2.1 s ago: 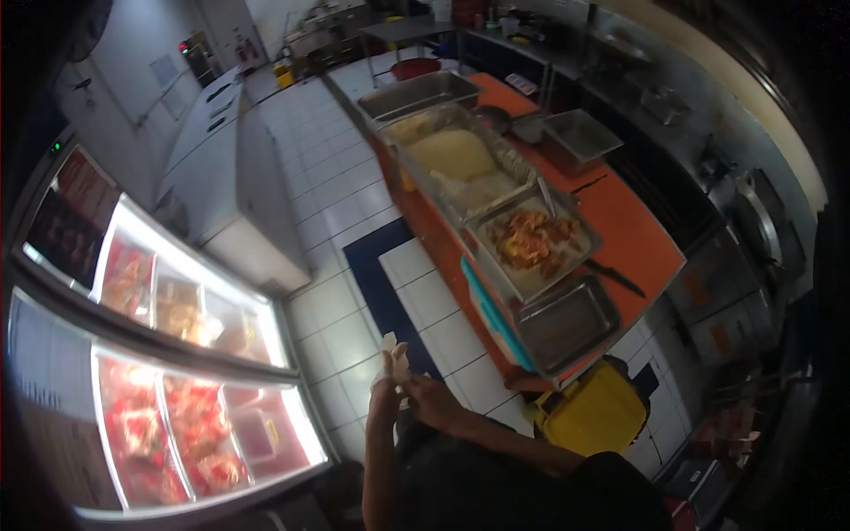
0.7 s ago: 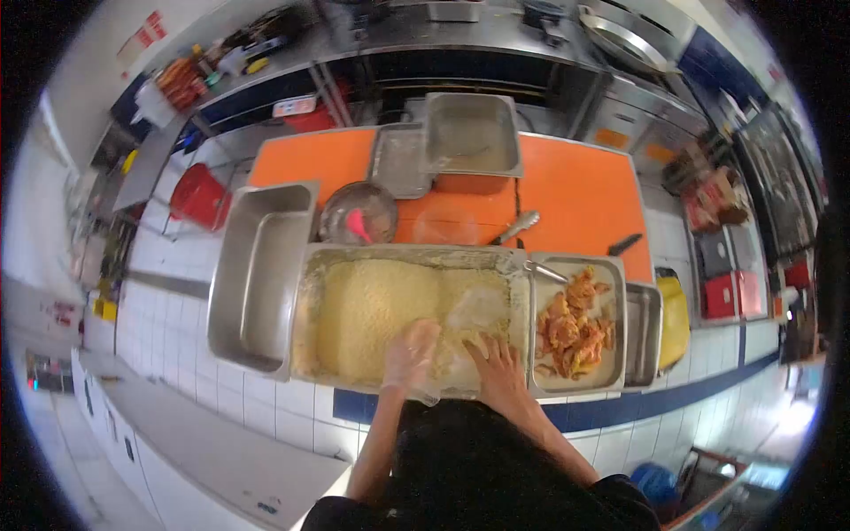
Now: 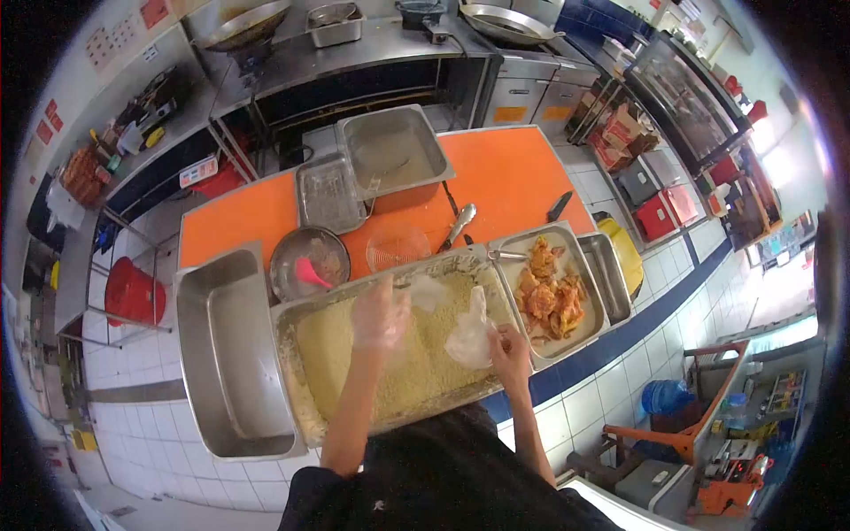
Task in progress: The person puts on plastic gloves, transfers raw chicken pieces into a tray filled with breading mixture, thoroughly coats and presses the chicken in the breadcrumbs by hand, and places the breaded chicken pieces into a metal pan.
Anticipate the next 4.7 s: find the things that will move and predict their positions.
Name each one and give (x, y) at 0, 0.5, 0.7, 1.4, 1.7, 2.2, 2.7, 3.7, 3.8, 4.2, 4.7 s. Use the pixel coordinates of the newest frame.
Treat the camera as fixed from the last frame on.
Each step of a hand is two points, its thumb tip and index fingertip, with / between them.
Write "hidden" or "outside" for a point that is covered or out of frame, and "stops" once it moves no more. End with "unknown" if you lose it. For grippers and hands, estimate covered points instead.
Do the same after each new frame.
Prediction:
metal tongs with red handle: (456, 228) (456, 228) (456, 228) (456, 228) (456, 228) (456, 228) (456, 228) (456, 228) (456, 228) (462, 227) (534, 228)
left hand: (404, 295)/(394, 283) (409, 338)/(405, 331) (420, 355)/(417, 348) (429, 360)/(425, 359) (425, 369)/(423, 367) (413, 368)/(408, 370) (495, 332)/(489, 334) (589, 303)/(585, 301) (564, 261)/(556, 265) (456, 239)/(452, 236) (530, 254)/(522, 245)
right hand: (492, 332)/(493, 337) (434, 370)/(443, 355) (420, 352)/(419, 344) (441, 303)/(407, 299) (422, 310)/(394, 323) (449, 307)/(390, 314) (540, 285)/(496, 270) (554, 254)/(550, 242) (597, 239)/(581, 238) (586, 282)/(576, 286) (561, 256)/(560, 228)

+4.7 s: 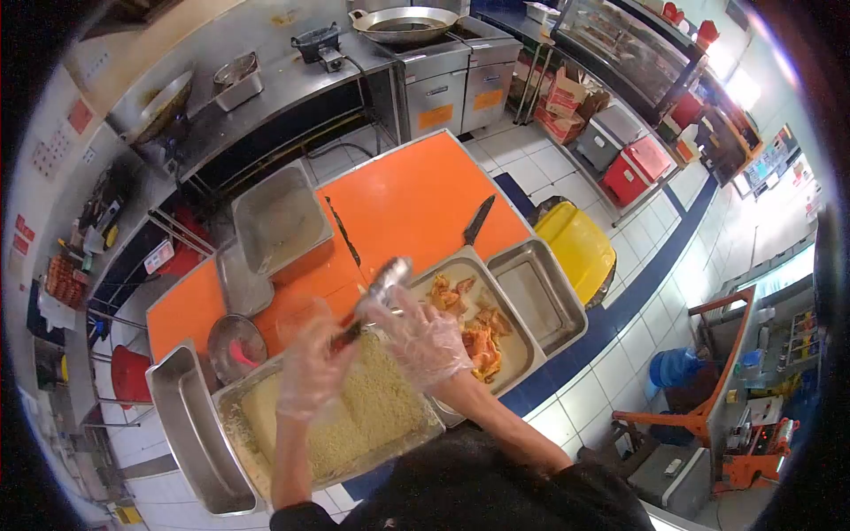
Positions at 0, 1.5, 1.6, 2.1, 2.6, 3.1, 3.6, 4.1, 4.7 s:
metal tongs with red handle: (367, 308) (455, 325) (434, 332) (484, 317) (478, 297) (474, 354) (426, 309) (430, 292) (445, 268)
left hand: (353, 347)/(341, 340) (460, 305)/(442, 303) (410, 316)/(403, 318) (482, 270)/(474, 287) (467, 256)/(466, 274) (470, 340)/(461, 346) (415, 276)/(420, 288) (436, 264)/(421, 257) (446, 233)/(438, 253)
right hand: (400, 337)/(384, 307) (548, 327)/(549, 324) (550, 325)/(548, 324) stops

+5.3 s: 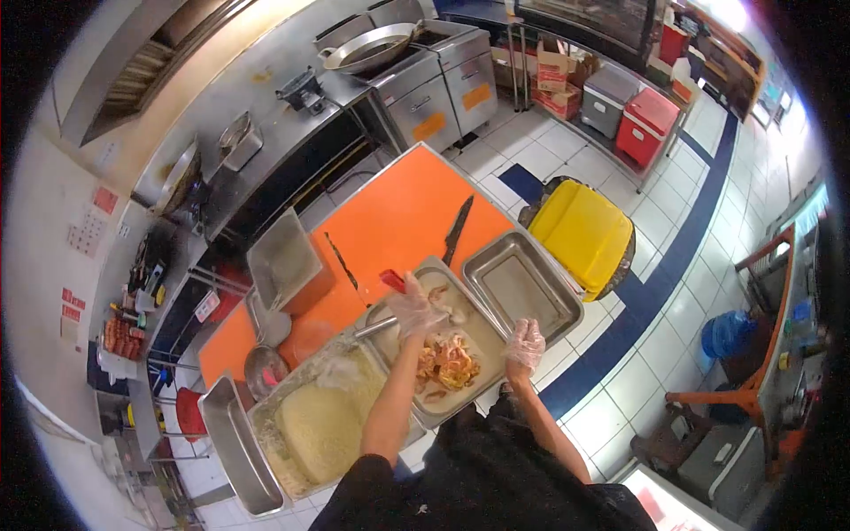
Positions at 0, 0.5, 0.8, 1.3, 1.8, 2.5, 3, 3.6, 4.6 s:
metal tongs with red handle: (417, 301) (413, 301) (350, 313) (318, 446) (415, 358) (405, 365) (419, 370) (399, 381) (404, 370)
raw chicken piece: hidden (449, 315) (417, 327) (348, 436) (362, 435) stops
left hand: (407, 278)/(395, 279) (391, 280)/(402, 291) (312, 289)/(329, 301) (309, 442)/(303, 449) (401, 328)/(408, 333) (404, 355)/(402, 358) (403, 348)/(402, 353) (400, 376)/(397, 373) (402, 354)/(399, 353)
right hand: (524, 322)/(520, 325) (524, 324)/(521, 328) (517, 338)/(521, 322) (519, 323)/(515, 326) stops

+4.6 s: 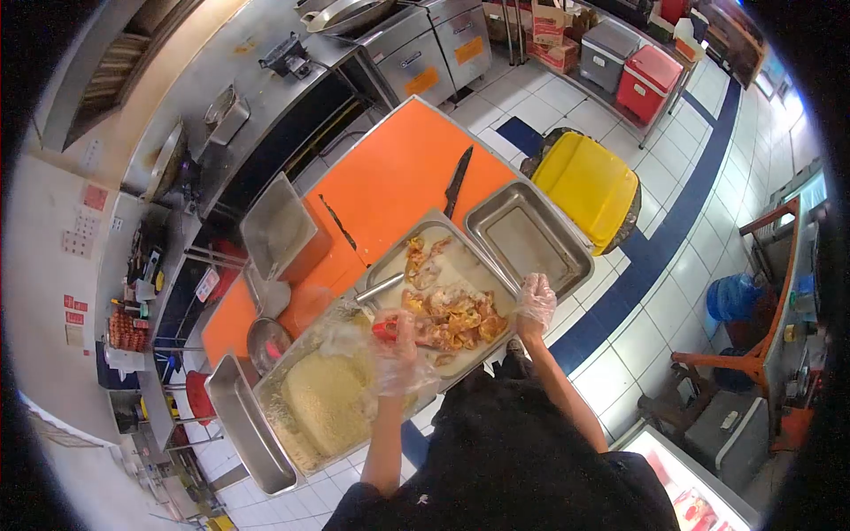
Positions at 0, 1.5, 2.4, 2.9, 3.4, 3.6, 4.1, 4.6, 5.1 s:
metal tongs with red handle: (409, 333) (382, 322) (424, 304) (408, 333) (408, 325) (416, 298) (421, 337) (407, 331) (305, 357)
raw chicken piece: hidden hidden hidden hidden hidden hidden (439, 336) (436, 330) (374, 352)
left hand: (406, 316)/(402, 315) (357, 303)/(359, 295) (418, 279)/(411, 280) (385, 307)/(385, 316) (396, 288)/(398, 296) (414, 269)/(413, 283) (417, 321)/(412, 329) (359, 327)/(368, 334) (250, 347)/(261, 350)

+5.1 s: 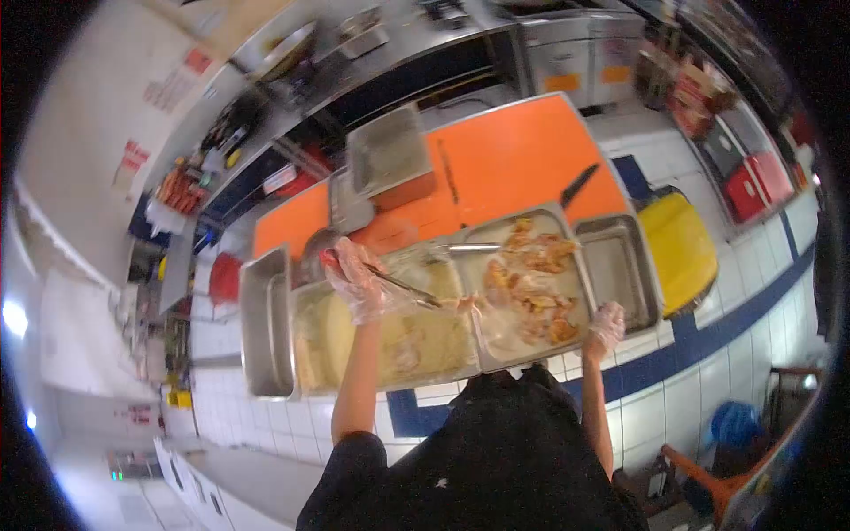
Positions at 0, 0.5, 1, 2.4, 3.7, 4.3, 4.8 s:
metal tongs with red handle: (388, 280) (329, 363) (471, 275) (471, 282) stops
raw chicken piece: (462, 304) (349, 337) (346, 342) hidden hidden hidden hidden
left hand: (346, 245)/(352, 253) (312, 370)/(322, 366) (460, 267)/(449, 262) (372, 332)/(364, 311) (373, 332)/(371, 329) (384, 324)/(376, 314) (392, 341)/(388, 330)
right hand: (602, 313)/(606, 305) (605, 308)/(604, 308) (613, 320)/(611, 312) (384, 328)/(389, 315) (389, 340)/(397, 328) (393, 326)/(405, 316) (396, 340)/(410, 325)

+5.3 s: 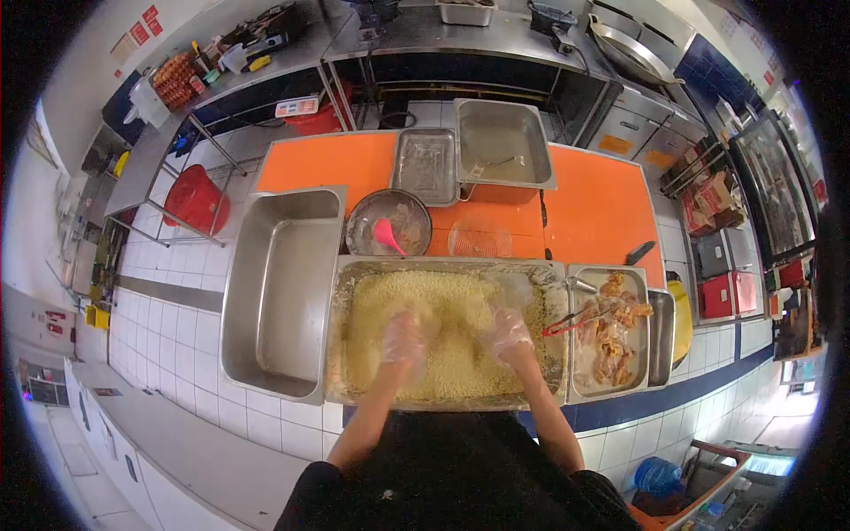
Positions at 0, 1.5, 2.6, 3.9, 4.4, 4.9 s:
left hand: (424, 323)/(408, 316) (458, 320)/(449, 306) (421, 299)/(413, 299) (452, 309)/(446, 300) (441, 363)/(429, 337) (414, 309)/(419, 303)
right hand: (476, 338)/(490, 311) (462, 312)/(467, 302) (464, 290)/(473, 273) (469, 307)/(471, 306) (492, 333)/(496, 325) (480, 333)/(487, 300)

